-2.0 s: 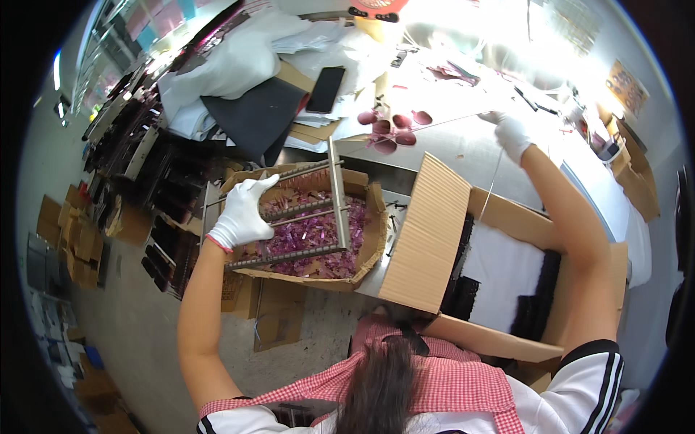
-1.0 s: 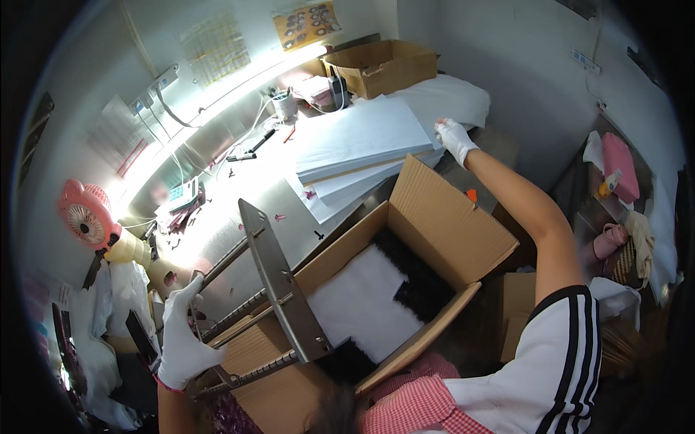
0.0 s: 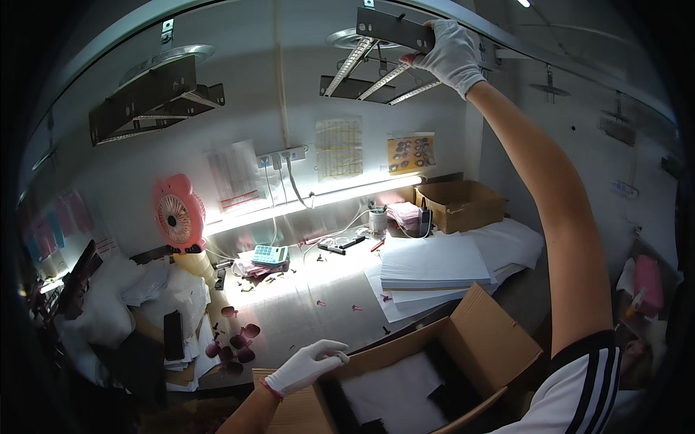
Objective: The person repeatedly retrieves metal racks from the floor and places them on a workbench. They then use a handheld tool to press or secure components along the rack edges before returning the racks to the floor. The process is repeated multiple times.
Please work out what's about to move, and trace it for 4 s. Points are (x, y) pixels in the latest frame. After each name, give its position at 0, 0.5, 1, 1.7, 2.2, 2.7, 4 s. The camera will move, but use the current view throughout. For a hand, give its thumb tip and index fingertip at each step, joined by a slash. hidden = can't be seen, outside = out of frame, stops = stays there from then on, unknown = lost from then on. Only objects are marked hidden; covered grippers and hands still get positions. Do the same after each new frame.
empty metal rack: (375, 60) (359, 70) hidden hidden hidden hidden hidden
left hand: (340, 359)/(345, 349) (380, 407)/(385, 398) (398, 433)/(418, 416) unknown
right hand: (399, 62)/(422, 30) (380, 77)/(403, 56) (541, 287)/(542, 248) unknown

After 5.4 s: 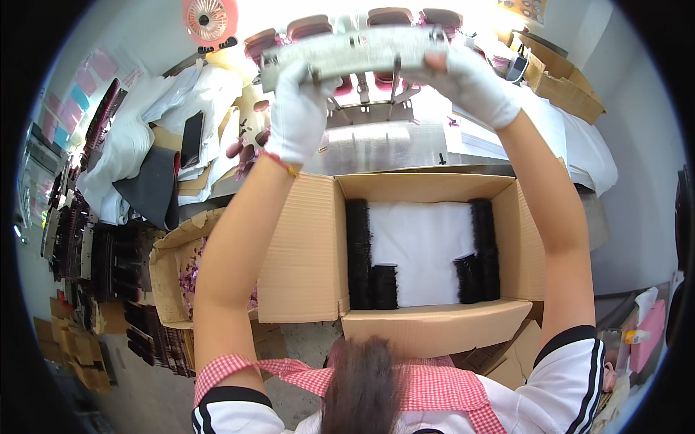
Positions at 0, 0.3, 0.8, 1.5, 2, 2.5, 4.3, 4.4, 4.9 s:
metal lens rack with pink clips: (358, 71) (358, 105) (366, 108) (359, 111) stops
stack of tinted lenses: hidden (405, 82) (405, 82) (392, 92) (378, 153) (381, 135) (378, 132) stops
left hand: (318, 67)/(323, 68) (360, 171)/(360, 165) (387, 170)/(382, 148) (384, 170)/(382, 150) (395, 152)/(395, 155) (400, 157)/(405, 154) (397, 164)/(402, 160) (397, 161)/(400, 155) (393, 144)/(391, 143)
right hand: (424, 50)/(396, 48) (410, 146)/(404, 139) (431, 141)/(438, 120) (424, 135)/(411, 114) (416, 149)/(417, 122) (413, 118)/(404, 94) (403, 95)/(391, 78) (409, 87)/(396, 70) (406, 90)/(406, 84)

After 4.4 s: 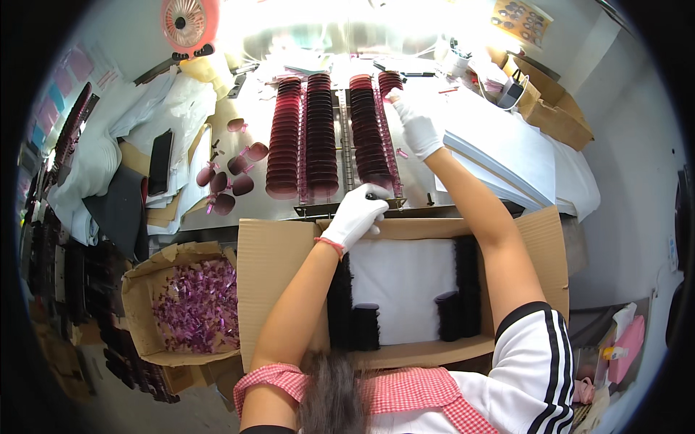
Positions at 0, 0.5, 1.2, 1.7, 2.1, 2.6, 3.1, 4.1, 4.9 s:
stack of tinted lenses: (372, 196) (376, 210) (374, 195) (372, 184) (378, 201) (373, 199) (376, 202) (441, 308) (446, 297)
left hand: (384, 205)/(387, 195) (382, 188)/(379, 186) (385, 205)/(390, 200) (349, 165)/(353, 152) (395, 205)/(389, 201) (391, 203)/(387, 200) (352, 178)/(370, 161) (422, 279)/(436, 283) (307, 207)/(283, 202)
right hand: (400, 116)/(388, 95) (398, 122)/(398, 113) (387, 108)/(377, 93) (367, 184)/(357, 157) (386, 88)/(394, 73) (382, 94)/(373, 82) (374, 190)/(367, 159) (433, 289)/(436, 285) (343, 200)/(352, 168)

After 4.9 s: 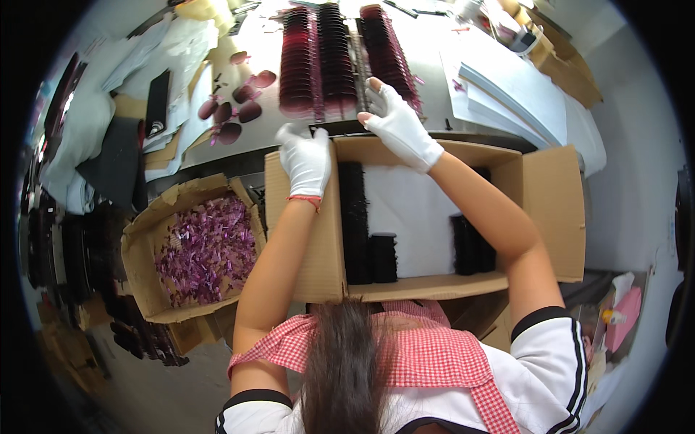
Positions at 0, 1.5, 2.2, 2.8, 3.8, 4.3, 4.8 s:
stack of tinted lenses: (337, 60) (332, 52) (368, 111) (361, 111) (361, 107) (354, 108) (364, 116)
left hand: (321, 129)/(294, 127) (365, 113)/(357, 108) (376, 113)/(371, 108) (371, 110)/(365, 105) (370, 106)/(367, 99) (366, 99)/(361, 102) (374, 119)/(369, 118)
right hand: (363, 118)/(370, 88) (333, 69)/(350, 41) (329, 57)/(308, 42) (329, 37)/(341, 20) (326, 30)/(307, 19) (336, 37)/(335, 26) (308, 37)/(300, 21)

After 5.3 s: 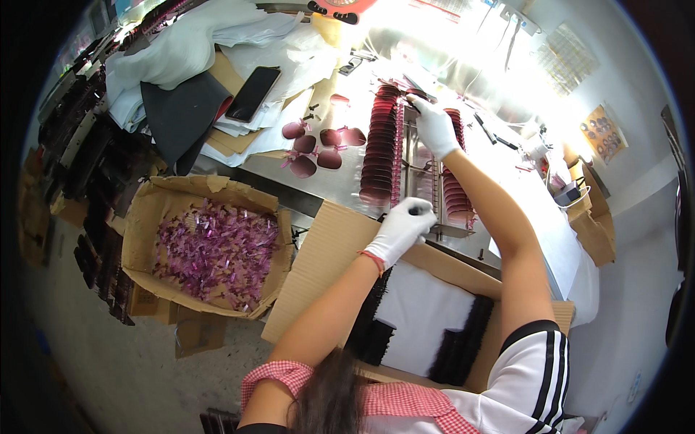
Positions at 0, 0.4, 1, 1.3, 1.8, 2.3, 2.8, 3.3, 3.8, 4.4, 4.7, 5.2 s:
stack of tinted lenses: (416, 210) (418, 211) (417, 215) (414, 213) (461, 256) (459, 322) (453, 327) (473, 319) hidden hidden hidden hidden
stack of tinted lenses: (380, 144) (380, 144) (380, 144) (380, 144) (380, 144) (380, 144) (380, 144) (381, 151) (375, 167) (403, 208) (430, 216) (421, 226)
left hand: (433, 212)/(428, 204) (420, 186)/(418, 181) (435, 221)/(428, 212) (437, 219)/(426, 205) (445, 235)/(457, 229) (444, 288)/(449, 282) (377, 195)/(372, 169) (372, 190)/(365, 138) (356, 195)/(347, 184) (376, 222)/(372, 203) (373, 170)/(372, 131) (369, 157)/(363, 137)
right hand: (419, 114)/(410, 99) (429, 146)/(422, 134) (404, 104)/(399, 92) (419, 104)/(411, 92) (444, 269)/(455, 235) (455, 327)/(455, 311) (447, 323)/(446, 319) (405, 234)/(415, 227) (398, 220)/(403, 221) (373, 236)/(418, 183) (411, 219)/(415, 197) (406, 231)/(407, 209)

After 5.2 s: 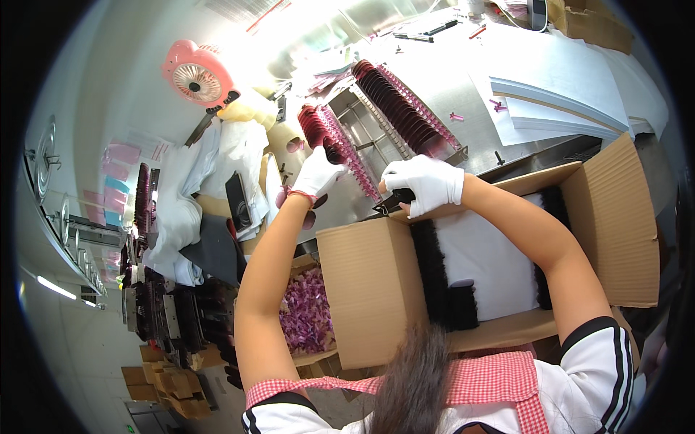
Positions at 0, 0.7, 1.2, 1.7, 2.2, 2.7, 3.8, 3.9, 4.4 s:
stack of tinted lenses: (403, 196) (402, 156) (391, 169) (402, 182) (399, 165) (401, 174) (387, 177) (398, 190) (477, 136)
left hand: (340, 168)/(326, 157) (334, 175)/(332, 172) (350, 176)/(345, 158) (333, 139)/(317, 136) (320, 133)/(315, 135) (331, 138)/(326, 129) (375, 175)/(375, 164) (385, 186)/(388, 181) (439, 138)/(401, 117)
right hand: (403, 206)/(386, 189) (392, 178)/(375, 146) (386, 186)/(365, 158) (404, 196)/(381, 182) (393, 181)/(373, 151) (394, 188)/(378, 165) (380, 196)/(377, 149) (392, 209)/(383, 163) (465, 151)/(464, 126)

